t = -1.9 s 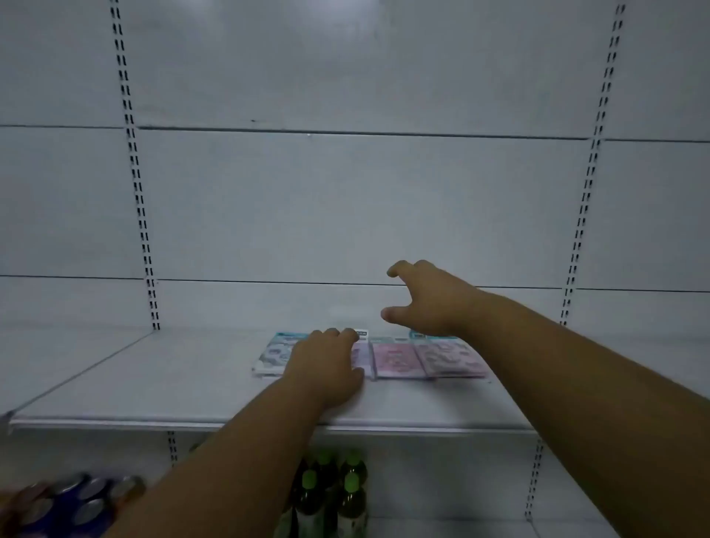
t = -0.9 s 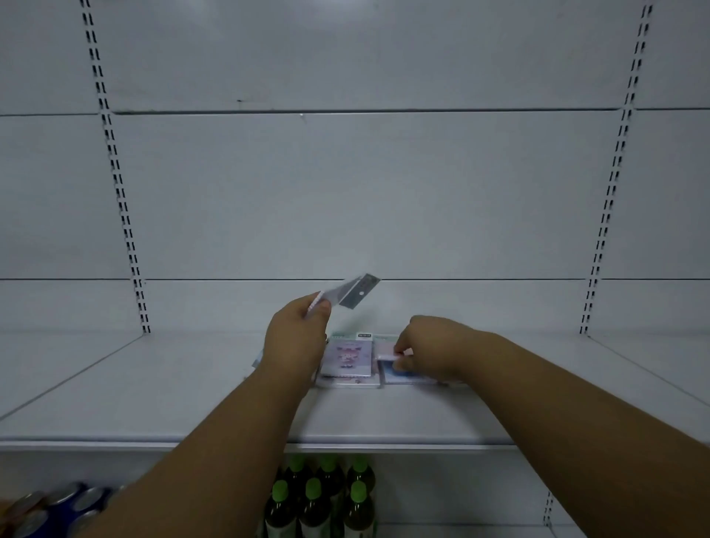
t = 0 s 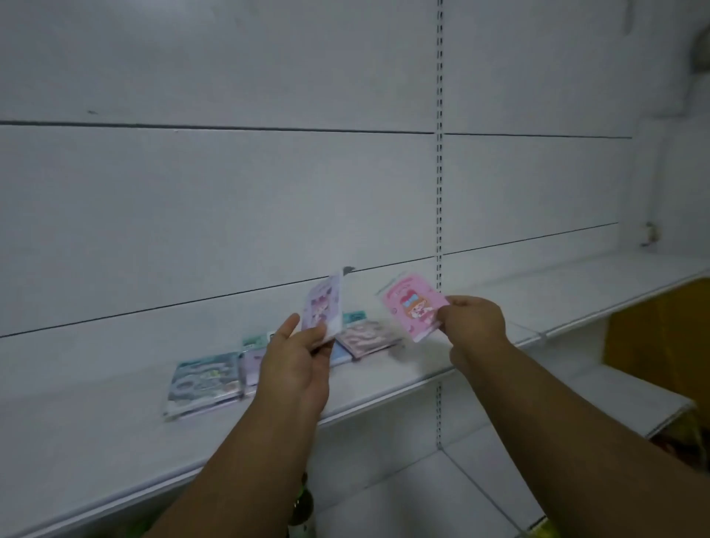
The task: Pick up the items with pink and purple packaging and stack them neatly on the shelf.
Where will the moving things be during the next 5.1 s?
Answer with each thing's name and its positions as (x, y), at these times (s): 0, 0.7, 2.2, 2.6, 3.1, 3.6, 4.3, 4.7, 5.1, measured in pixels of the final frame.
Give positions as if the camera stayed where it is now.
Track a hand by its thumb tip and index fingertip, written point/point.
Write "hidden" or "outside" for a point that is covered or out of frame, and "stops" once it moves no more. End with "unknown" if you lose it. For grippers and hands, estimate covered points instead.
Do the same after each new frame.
lavender cartoon notepad pack: (323, 307) (540, 263) (550, 302) (550, 302) (550, 302) hidden hidden hidden hidden
pink cartoon girl notepad pack: (413, 305) (613, 228) (543, 267) (527, 285) (531, 300) stops
blue unicorn notepad pack: (205, 382) (205, 382) (205, 382) (205, 382) (205, 382) (205, 382) (205, 382) (205, 382) (199, 352)
left hand: (325, 331)/(307, 315) (529, 273)/(522, 268) (497, 262)/(503, 272) (489, 276)/(488, 281) (487, 290)/(486, 290) (452, 317)/(438, 319) (264, 381)/(246, 384) (229, 377)/(173, 389) (171, 358)/(157, 361)
right hand: (437, 317)/(439, 302) (627, 247)/(624, 245) (553, 272)/(555, 269) (539, 287)/(543, 294) (529, 277)/(531, 271) (475, 263)/(460, 244) (306, 305)/(303, 280) (261, 305)/(262, 285) (254, 330)/(266, 316)

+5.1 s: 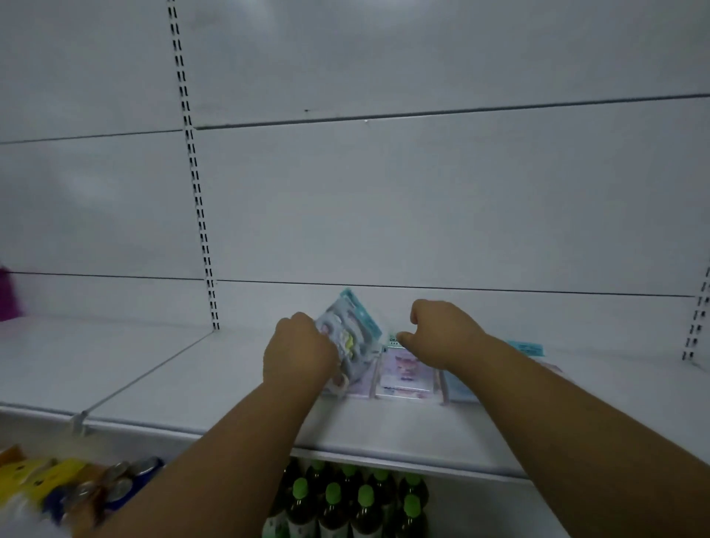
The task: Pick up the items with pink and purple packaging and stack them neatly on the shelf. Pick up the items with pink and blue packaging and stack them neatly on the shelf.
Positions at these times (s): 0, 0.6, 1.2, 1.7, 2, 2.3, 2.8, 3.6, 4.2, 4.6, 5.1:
blue unicorn notepad pack: (348, 336) (312, 313) (548, 315) outside outside outside outside outside outside stops
purple notepad pack with pink-haired character: (406, 369) (392, 355) (701, 310) outside outside outside outside stops
left hand: (321, 335)/(312, 334) (283, 332)/(284, 324) (527, 342)/(518, 330) outside outside outside outside outside outside outside (522, 447)/(477, 421)
right hand: (399, 333)/(416, 321) (392, 358)/(398, 362) outside outside outside outside outside outside outside outside (606, 364)/(585, 328)

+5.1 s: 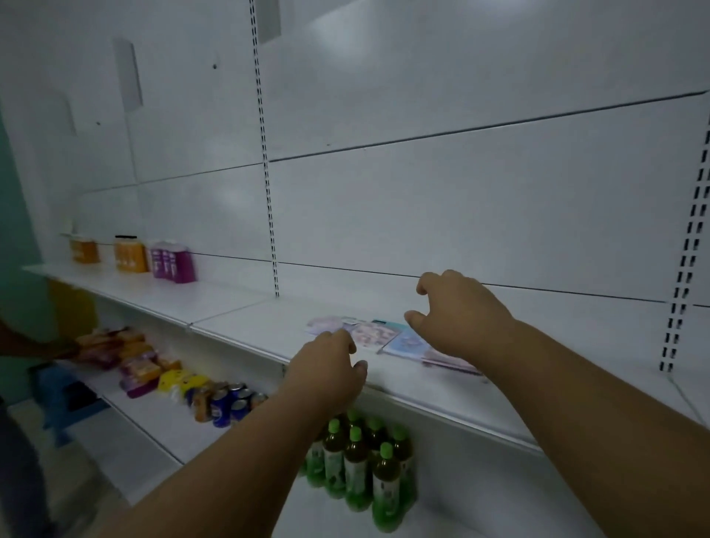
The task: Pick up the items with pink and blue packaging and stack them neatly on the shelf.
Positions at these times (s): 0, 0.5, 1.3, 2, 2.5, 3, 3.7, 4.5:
pink heart-shaped bear notepad pack: (331, 325) (332, 323) (334, 318) (321, 303) (322, 292) (414, 315) outside outside
pink unicorn notepad pack: (372, 334) (372, 334) (372, 334) (357, 341) (367, 307) (502, 285) outside outside
left hand: (366, 358)/(353, 343) (337, 314)/(318, 309) (316, 310)/(315, 303) (311, 295)/(311, 291) (311, 289)/(314, 283) (403, 311)/(406, 298) outside outside
right hand: (407, 307)/(421, 290) (358, 293)/(372, 283) (351, 317)/(368, 318) (338, 337)/(366, 345) (376, 300)/(377, 302) (527, 299)/(528, 297) outside outside

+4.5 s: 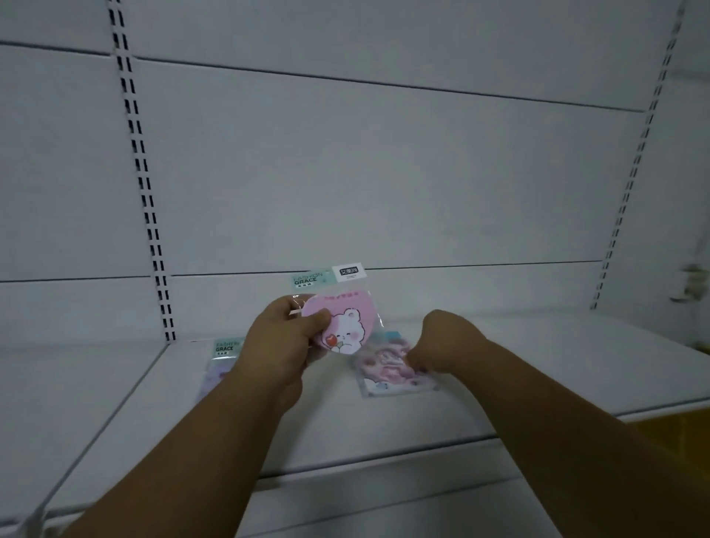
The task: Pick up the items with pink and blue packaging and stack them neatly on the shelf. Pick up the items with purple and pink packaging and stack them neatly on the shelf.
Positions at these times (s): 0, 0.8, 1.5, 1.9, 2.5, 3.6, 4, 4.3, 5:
pink heart-shaped bear notepad pack: (338, 314) (486, 331) (500, 354) stops
left hand: (325, 314)/(324, 302) (477, 334)/(454, 325) (475, 326)/(455, 319) (130, 456)/(100, 444) outside outside outside outside outside
right hand: (416, 360)/(432, 348) (505, 300)/(511, 307) (469, 295)/(468, 276) (144, 340)/(152, 290) outside outside outside outside outside

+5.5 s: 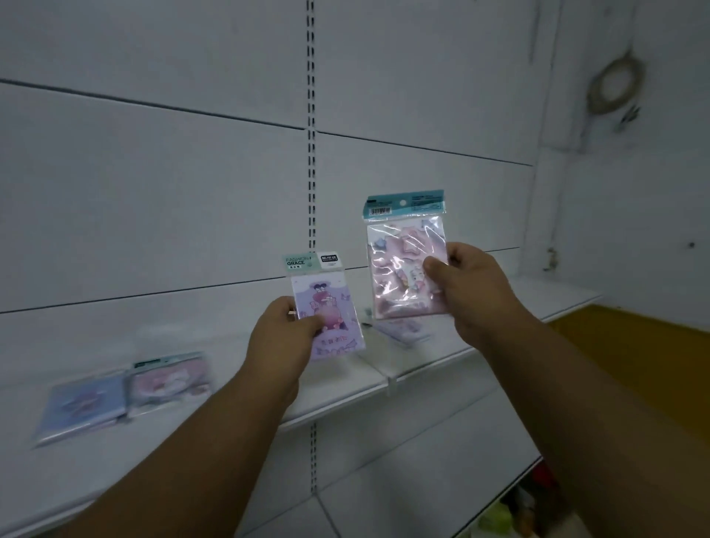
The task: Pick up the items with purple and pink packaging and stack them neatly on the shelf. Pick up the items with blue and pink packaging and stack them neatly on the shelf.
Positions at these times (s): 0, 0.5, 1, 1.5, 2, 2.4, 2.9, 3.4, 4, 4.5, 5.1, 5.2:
purple cartoon girl notepad pack: (324, 307) (413, 304) (407, 325) (401, 326) stops
pink unicorn and star notepad pack: (407, 256) (478, 252) (443, 262) (470, 274) (468, 304) hidden hidden hidden hidden (456, 302) stops
blue cartoon girl notepad pack: (83, 405) (83, 405) (83, 405) (83, 405) (83, 405) (83, 405) (83, 405) (83, 405) (74, 295) (67, 317) (303, 282) (342, 279)
pink heart-shaped bear notepad pack: (169, 380) (169, 380) (169, 380) (169, 380) (169, 380) (169, 380) (169, 380) (169, 380) (157, 386) (173, 349) (366, 273) (409, 267)
left hand: (323, 320)/(321, 309) (415, 304)/(408, 302) (409, 313)/(386, 317) (437, 258)/(435, 265) (434, 292)/(423, 284) (383, 299)/(363, 291) (174, 384)/(147, 380) (124, 398)/(57, 397) (59, 319)/(48, 315) (51, 349)/(30, 345) (305, 305)/(295, 300) (348, 299)/(339, 296)
right hand: (423, 258)/(420, 268) (488, 254)/(483, 253) (449, 263)/(446, 263) (475, 272)/(473, 274) (468, 288)/(470, 282) (416, 258)/(406, 236) (231, 309)/(230, 283) (181, 322)/(183, 295) (144, 373)/(176, 353) (180, 346)/(202, 306) (370, 279)/(377, 259) (410, 274)/(416, 254)

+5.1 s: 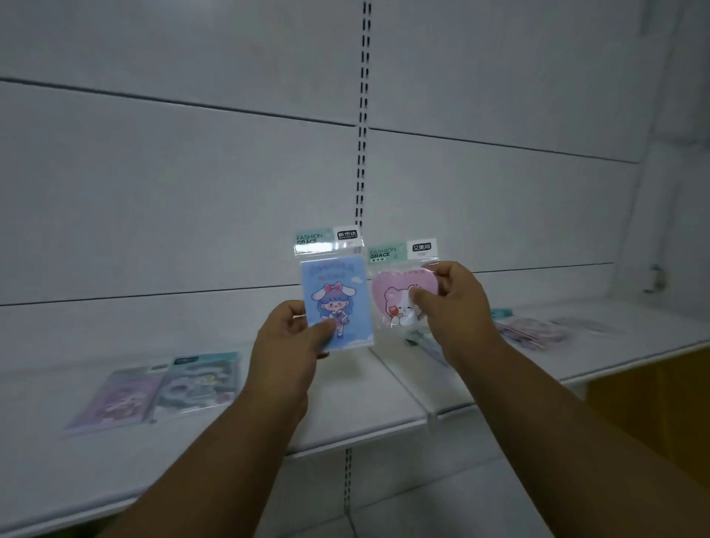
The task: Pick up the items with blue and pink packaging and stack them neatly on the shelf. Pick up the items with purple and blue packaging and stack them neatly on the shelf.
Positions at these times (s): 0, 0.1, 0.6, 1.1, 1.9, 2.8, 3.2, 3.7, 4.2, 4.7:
blue cartoon girl notepad pack: (334, 293) (379, 292) (451, 329) (443, 340) stops
pink heart-shaped bear notepad pack: (404, 288) (458, 284) (534, 268) (527, 271) (629, 299) (650, 305) hidden hidden hidden hidden
purple cat notepad pack: (118, 398) (118, 398) (118, 398) (118, 398) (118, 398) (118, 398) (118, 398) (118, 398) (133, 386) (55, 314)
left hand: (331, 320)/(321, 313) (382, 316)/(372, 311) (462, 332)/(452, 338) (461, 292)/(449, 312) (556, 299)/(551, 305) (501, 302)/(480, 298) (284, 397)/(249, 392) (134, 389)/(102, 395) (124, 393)/(99, 387) (34, 334)/(34, 319)
right hand: (411, 295)/(421, 272) (460, 291)/(469, 269) (524, 276)/(532, 258) (513, 279)/(516, 261) (607, 308)/(615, 311) (514, 258)/(505, 235) (287, 313)/(277, 277) (148, 307)/(160, 281) (160, 342)/(188, 321) (171, 394)/(201, 379)

